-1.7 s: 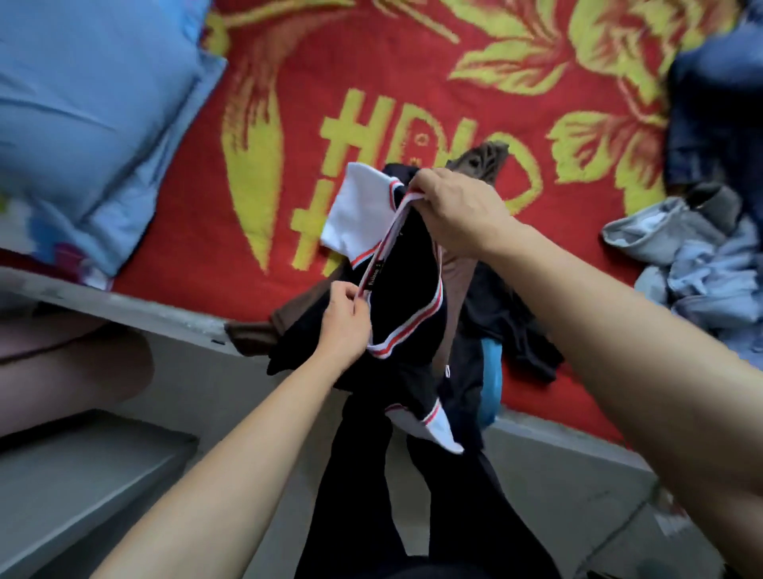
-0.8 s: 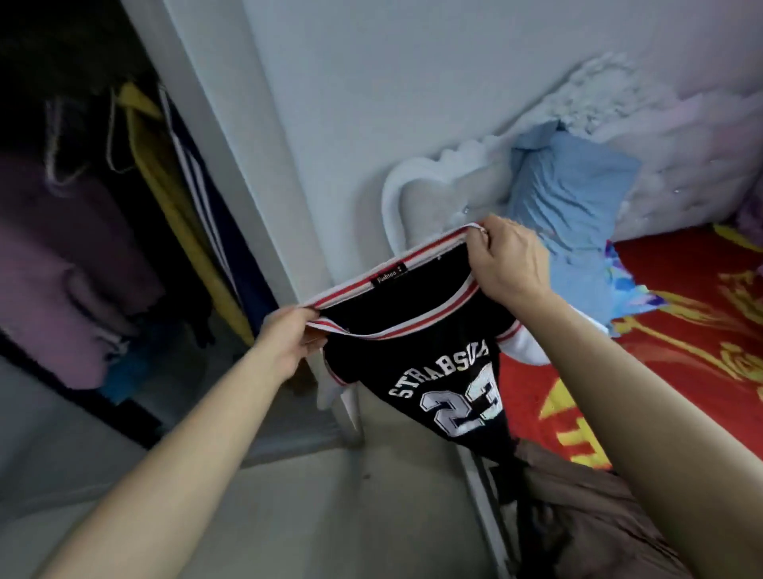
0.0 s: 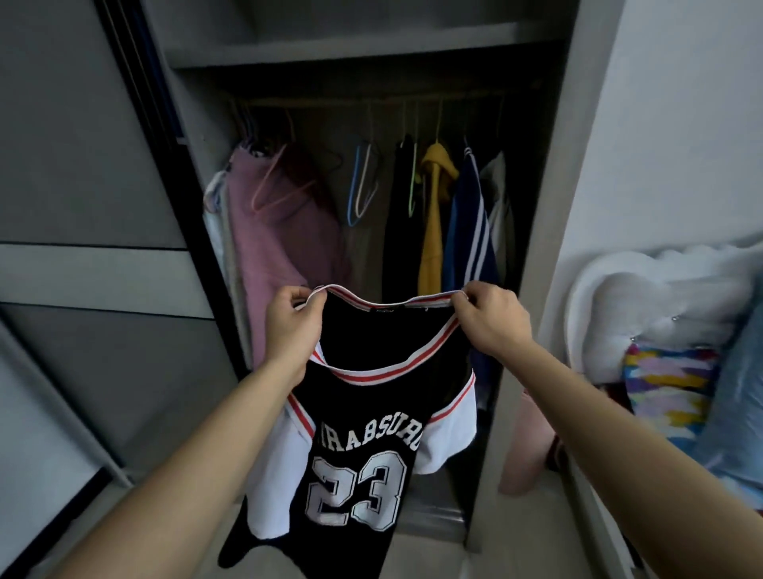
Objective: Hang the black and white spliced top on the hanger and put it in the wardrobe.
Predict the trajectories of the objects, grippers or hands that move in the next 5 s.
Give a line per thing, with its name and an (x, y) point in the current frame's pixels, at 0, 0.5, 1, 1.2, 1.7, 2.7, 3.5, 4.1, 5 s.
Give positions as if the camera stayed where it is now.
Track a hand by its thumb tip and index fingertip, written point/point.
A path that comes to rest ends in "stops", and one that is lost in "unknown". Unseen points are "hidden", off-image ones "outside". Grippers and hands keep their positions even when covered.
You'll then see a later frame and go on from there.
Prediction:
black and white jersey top: (364, 442) (345, 305) (322, 278) (312, 280) (301, 292) (324, 355) (309, 345) (307, 320) (323, 330)
green wire hanger: (412, 179) (412, 179) (412, 158) (416, 155) (403, 158) (406, 328) (376, 322) (356, 309) (393, 299)
left hand: (319, 288)/(316, 293) (297, 204)/(297, 207) (322, 207)/(322, 207) (325, 215)/(325, 215) (328, 230)/(325, 229) (357, 266)/(351, 269) (346, 267)/(345, 269) (337, 261)/(344, 258) (323, 267)/(318, 239)
right hand: (459, 290)/(462, 311) (376, 201)/(382, 214) (405, 161)/(419, 165) (409, 164)/(413, 165) (389, 165)/(392, 169) (390, 289)/(379, 296) (356, 284)/(352, 292) (343, 271)/(334, 284) (409, 256)/(389, 267)

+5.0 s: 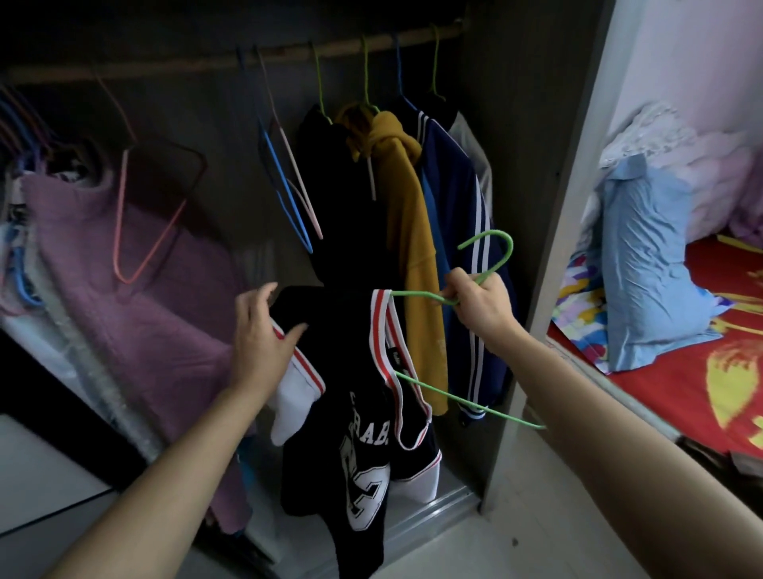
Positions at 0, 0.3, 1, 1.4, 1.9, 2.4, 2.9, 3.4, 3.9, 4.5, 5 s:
black and white jersey top: (352, 418) (347, 415) (338, 414) (338, 409) (340, 391) (350, 385) (401, 380) (421, 374) (385, 375) (311, 291) (293, 301)
green wire hanger: (435, 334) (431, 355) (426, 327) (400, 273) (340, 277) (375, 289) (397, 251) (394, 233) (308, 226) (221, 100) (236, 140)
left hand: (302, 328)/(277, 289) (301, 297)/(313, 291) (378, 294)/(348, 306) (336, 240)/(312, 281) (252, 258)/(255, 283) (295, 267)/(286, 289) (326, 249)/(317, 273) (341, 277)/(333, 267) (254, 257)/(266, 251) (151, 161)/(118, 112) (160, 137)/(120, 62)
right hand: (449, 272)/(435, 298) (442, 297)/(445, 326) (429, 264)/(420, 277) (396, 390)/(389, 354) (453, 346)/(458, 341) (447, 290)/(452, 283) (430, 248)/(426, 248) (423, 225)/(421, 232) (356, 225)/(339, 234) (239, 130)/(248, 108) (240, 158)/(236, 132)

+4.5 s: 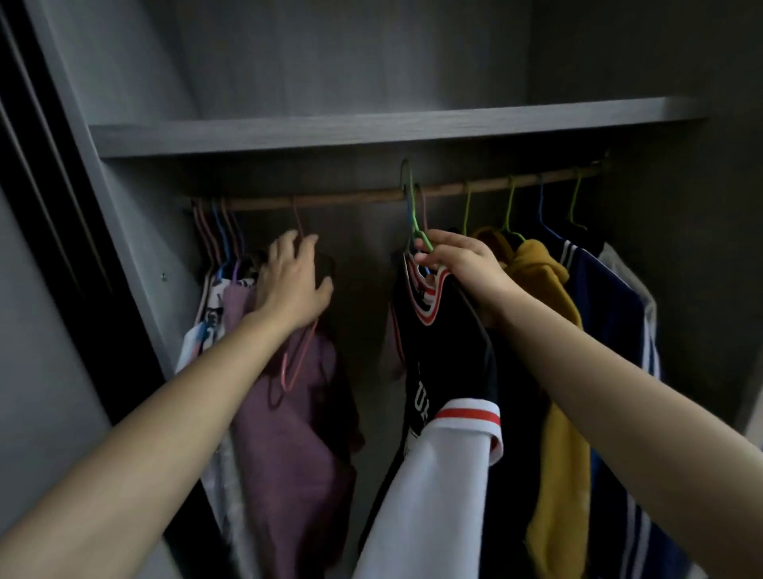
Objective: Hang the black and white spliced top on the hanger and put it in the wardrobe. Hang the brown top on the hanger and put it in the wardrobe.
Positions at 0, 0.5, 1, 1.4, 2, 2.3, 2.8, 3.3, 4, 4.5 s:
black and white jersey top: (441, 412) (410, 411) (430, 425) stops
green wire hanger: (418, 236) (392, 264) stops
left hand: (328, 278)/(310, 236) (327, 254)/(311, 196) (341, 257)/(328, 232) (425, 331)/(411, 296) outside outside outside outside outside outside
right hand: (423, 260)/(426, 239) (395, 276)/(391, 252) (422, 257)/(423, 249) (520, 342)/(531, 302) outside unknown

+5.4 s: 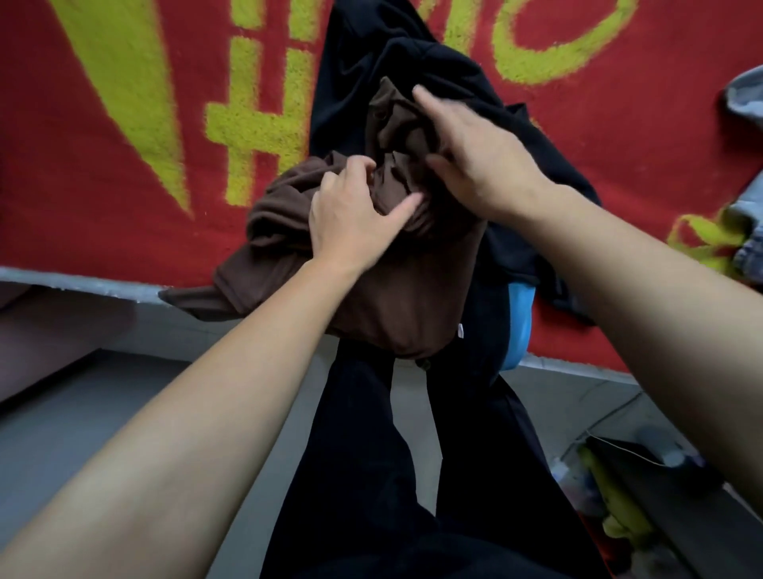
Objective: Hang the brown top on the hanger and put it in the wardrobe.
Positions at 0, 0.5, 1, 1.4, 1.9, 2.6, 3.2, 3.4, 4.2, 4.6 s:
brown long-sleeved top: (381, 251) (357, 248) hidden hidden hidden outside outside outside outside outside
left hand: (412, 192)/(374, 170) (252, 145)/(235, 116) unknown
right hand: (436, 158)/(417, 91) (599, 108)/(606, 125) unknown

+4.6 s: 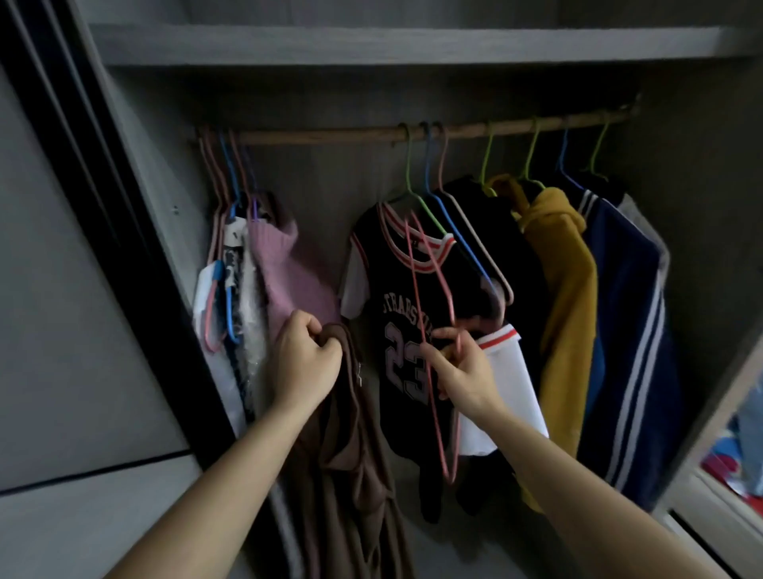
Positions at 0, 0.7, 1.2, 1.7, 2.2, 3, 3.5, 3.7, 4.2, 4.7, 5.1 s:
brown long-sleeved top: (346, 466) (388, 469) (400, 514) (447, 481) (458, 392) (429, 381) (428, 404) (435, 416) (437, 431) (441, 412) (439, 414)
coral pink wire hanger: (441, 340) (537, 447) (537, 482) (502, 478) (532, 396) (550, 357) (523, 367) (499, 387) (511, 350) (489, 335) (482, 322)
left hand: (323, 341)/(320, 332) (369, 380)/(359, 385) (385, 389)/(385, 390) (442, 360)/(454, 353) (415, 341)/(406, 292) (384, 260)/(377, 251) (420, 291)/(425, 294) (439, 261)/(445, 270) (449, 313)/(454, 312) (482, 307)/(486, 307) (466, 293)/(468, 295)
right hand: (425, 345)/(432, 345) (509, 387)/(488, 388) (495, 428)/(476, 434) (465, 414)/(476, 444) (514, 326)/(520, 340) (564, 301)/(560, 324) (527, 326)/(512, 327) (487, 356)/(476, 356) (514, 310)/(507, 311) (506, 315)/(494, 325) (490, 382)/(491, 349)

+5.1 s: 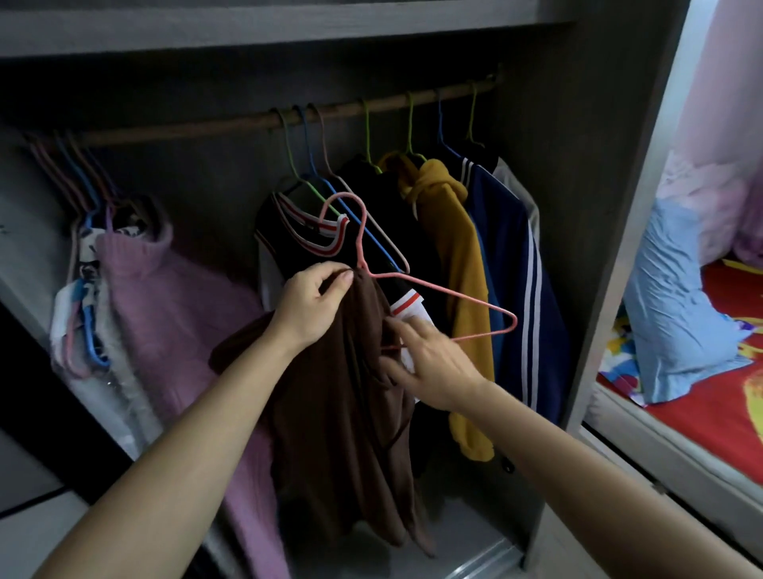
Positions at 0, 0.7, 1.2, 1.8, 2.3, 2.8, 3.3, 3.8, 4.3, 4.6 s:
brown long-sleeved top: (340, 394) (328, 414) (350, 404) (426, 427) (395, 428) (385, 412) (391, 415) (389, 407) (360, 416) (399, 410)
coral pink wire hanger: (376, 298) (340, 304) (321, 294) (415, 313) (414, 314) (368, 284) (394, 303) (399, 302) (396, 314) (404, 300)
left hand: (348, 274)/(354, 276) (337, 265)/(311, 310) (312, 268)/(299, 304) (409, 309)/(408, 310) (333, 281)/(337, 298) (338, 320)/(338, 316) (350, 304)/(357, 298) (347, 290)/(354, 285) (345, 303)/(346, 300) (332, 317)/(334, 310)
right hand: (385, 354)/(386, 323) (407, 397)/(408, 372) (469, 363)/(464, 343) (453, 318)/(443, 308) (446, 317)/(440, 314) (405, 282)/(402, 278) (396, 273)/(392, 279) (394, 303)/(394, 318) (393, 271)/(399, 285) (399, 252)/(405, 262)

